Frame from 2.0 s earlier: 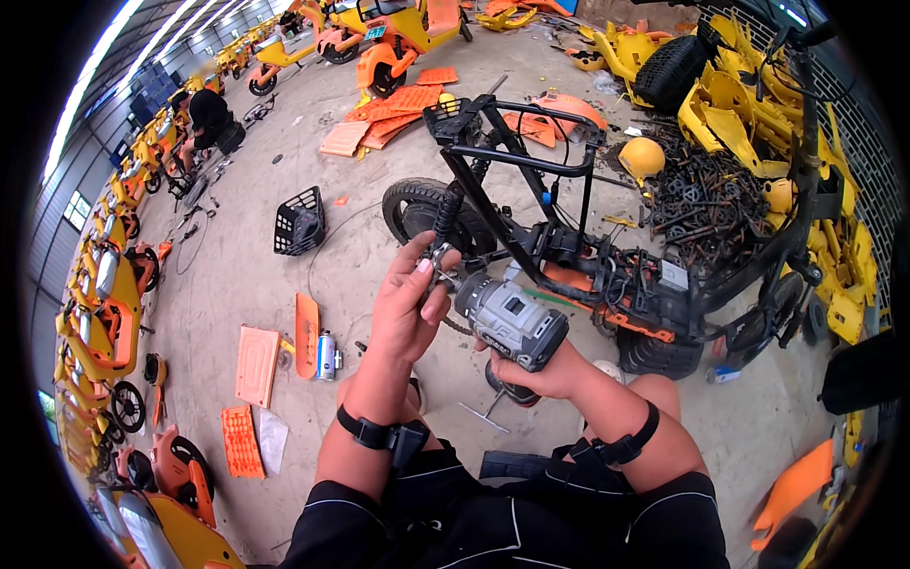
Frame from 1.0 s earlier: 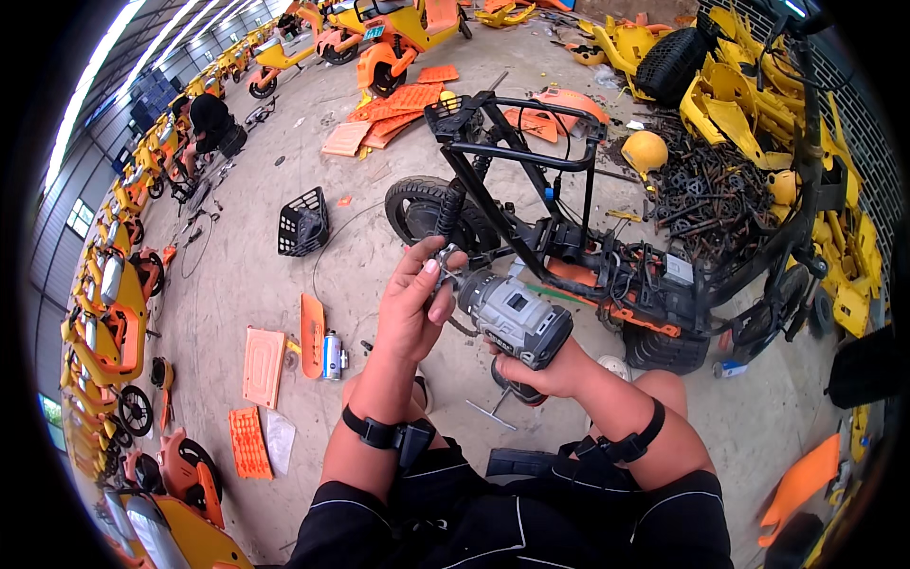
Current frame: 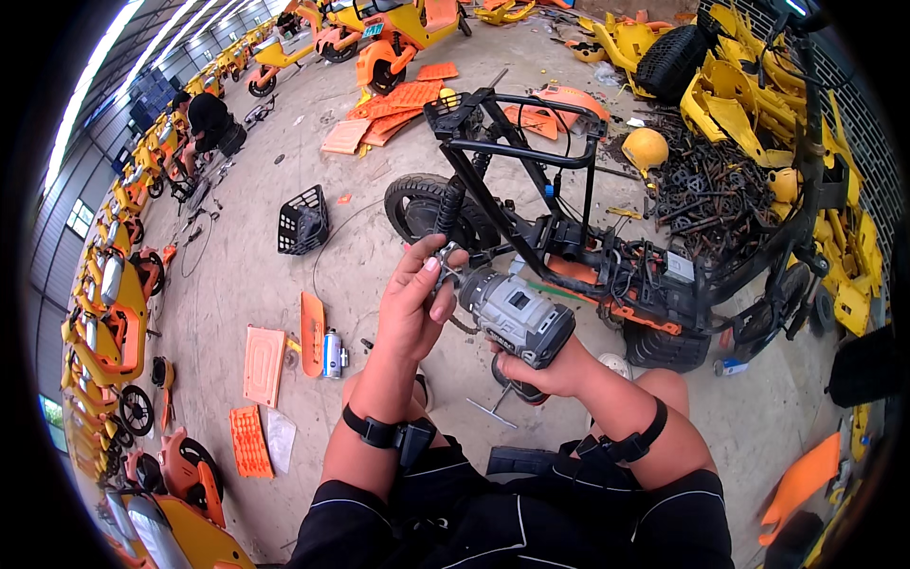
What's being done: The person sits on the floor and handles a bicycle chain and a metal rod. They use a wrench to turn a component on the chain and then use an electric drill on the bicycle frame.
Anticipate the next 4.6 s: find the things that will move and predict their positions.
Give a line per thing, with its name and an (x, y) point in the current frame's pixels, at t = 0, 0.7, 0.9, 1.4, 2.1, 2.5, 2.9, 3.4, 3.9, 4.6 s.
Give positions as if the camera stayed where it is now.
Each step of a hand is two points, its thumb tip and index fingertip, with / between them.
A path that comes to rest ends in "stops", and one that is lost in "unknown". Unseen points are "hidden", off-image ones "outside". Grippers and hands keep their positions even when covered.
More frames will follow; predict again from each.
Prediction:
gray cordless drill: (520, 316) (520, 316) (521, 316) (520, 317) (522, 317) (521, 316) (521, 317) (522, 317) (547, 280) (552, 264)
small chain-like metal piece: (448, 273) (448, 273) (448, 274) (448, 273) (449, 274) (450, 273) (450, 274) (451, 273) (462, 298) hidden
left hand: (429, 262)/(441, 238) (430, 261)/(442, 237) (431, 261)/(443, 238) (430, 261)/(443, 237) (431, 260)/(443, 236) (430, 260)/(444, 237) (431, 259)/(445, 238) (431, 260)/(446, 237) (463, 262)/(475, 253) (517, 284)/(523, 299)
right hand: (502, 361)/(491, 330) (502, 361)/(491, 333) (501, 362)/(490, 333) (500, 362)/(491, 335) (501, 363)/(491, 336) (501, 361)/(491, 336) (502, 363)/(492, 337) (502, 362)/(492, 336) (524, 324)/(520, 289) (527, 297)/(531, 273)

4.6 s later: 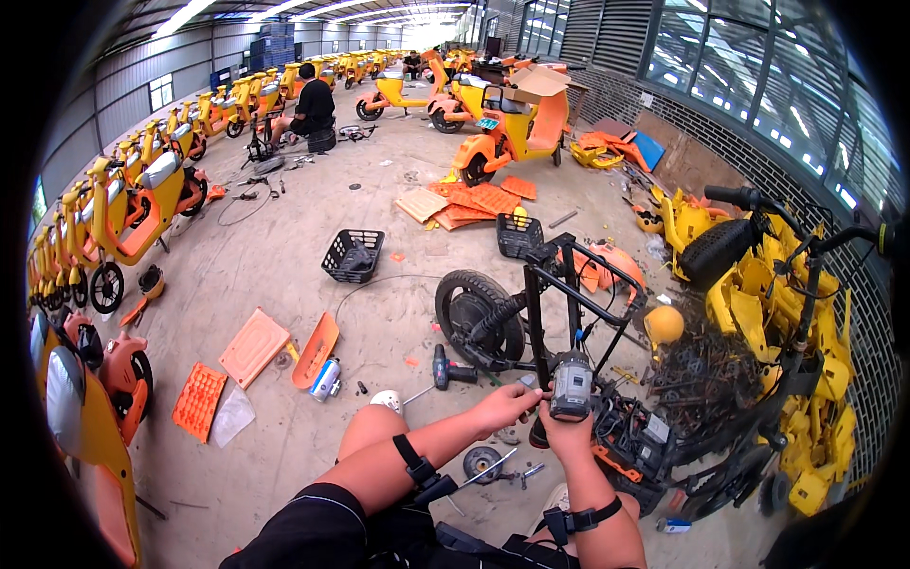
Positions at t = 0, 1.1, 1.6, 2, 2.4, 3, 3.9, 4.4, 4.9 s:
gray cordless drill: (570, 387) (553, 387) (550, 396) (559, 396) (565, 396) (559, 393) stops
left hand: (542, 391)/(538, 405) (530, 396)/(521, 406) (532, 406)/(526, 411) (535, 409)/(532, 413) (542, 406)/(533, 415) (536, 405)/(527, 414) stops

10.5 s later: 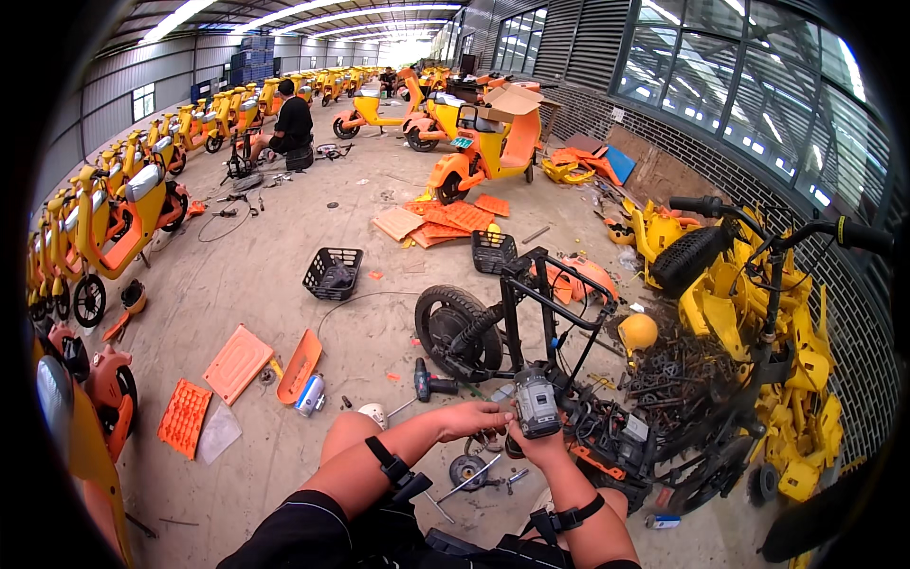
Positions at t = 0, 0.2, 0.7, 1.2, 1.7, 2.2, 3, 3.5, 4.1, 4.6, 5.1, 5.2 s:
small chain-like metal piece: hidden hidden hidden hidden hidden hidden hidden hidden hidden (479, 422) (475, 396) (473, 397)
left hand: (511, 416)/(510, 427) (511, 416)/(508, 426) (512, 413)/(508, 420) (510, 410)/(507, 418) (514, 412)/(508, 418) (512, 416)/(506, 421) (508, 421)/(507, 428) (506, 421)/(506, 417) (504, 418)/(505, 414) (499, 398)/(503, 405) (475, 353)/(483, 368) (475, 352)/(485, 367)

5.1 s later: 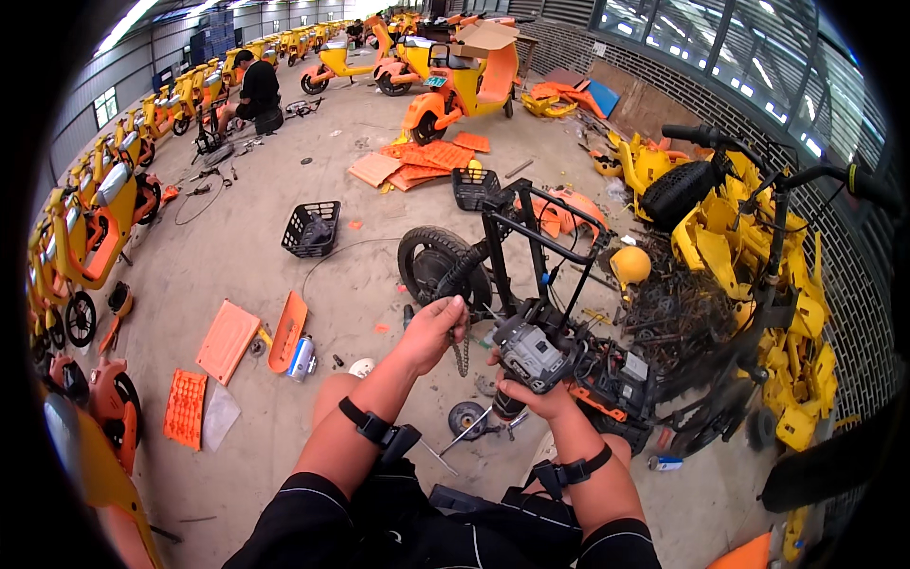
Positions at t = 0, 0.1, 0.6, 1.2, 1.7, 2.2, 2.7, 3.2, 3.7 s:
gray cordless drill: (530, 356) (518, 361) (513, 361) (512, 358) stops

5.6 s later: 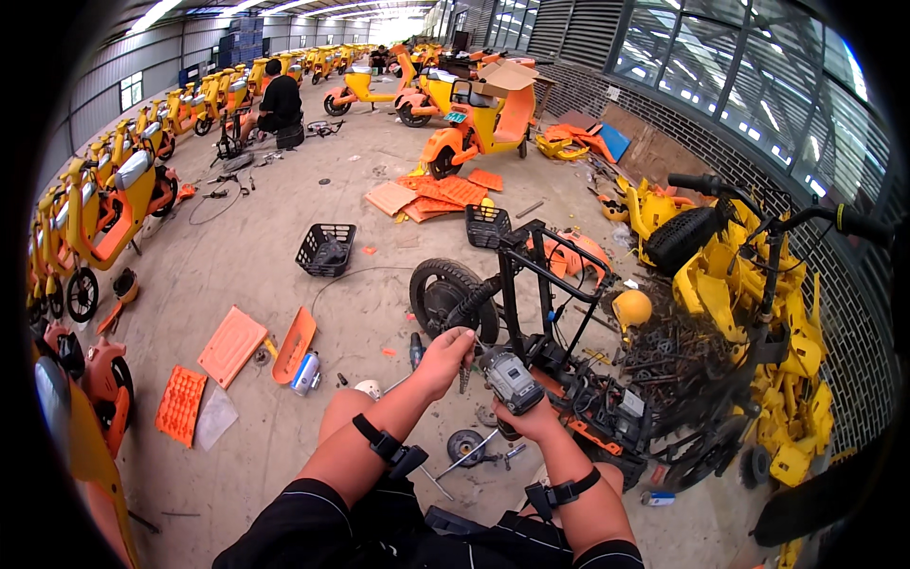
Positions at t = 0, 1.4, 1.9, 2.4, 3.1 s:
gray cordless drill: (510, 381) (534, 367) (534, 372) (541, 360) (549, 358)
small chain-like metal piece: (465, 371) (445, 380) (478, 387) hidden hidden
left hand: (471, 332)/(475, 343) (454, 336)/(463, 346) (495, 344)/(501, 354) (510, 343)/(513, 358) (493, 372)/(499, 330)
right hand: (494, 405)/(497, 394) (512, 377)/(514, 365) (552, 354)/(541, 354) (561, 350)/(549, 344) (543, 358)/(531, 348)

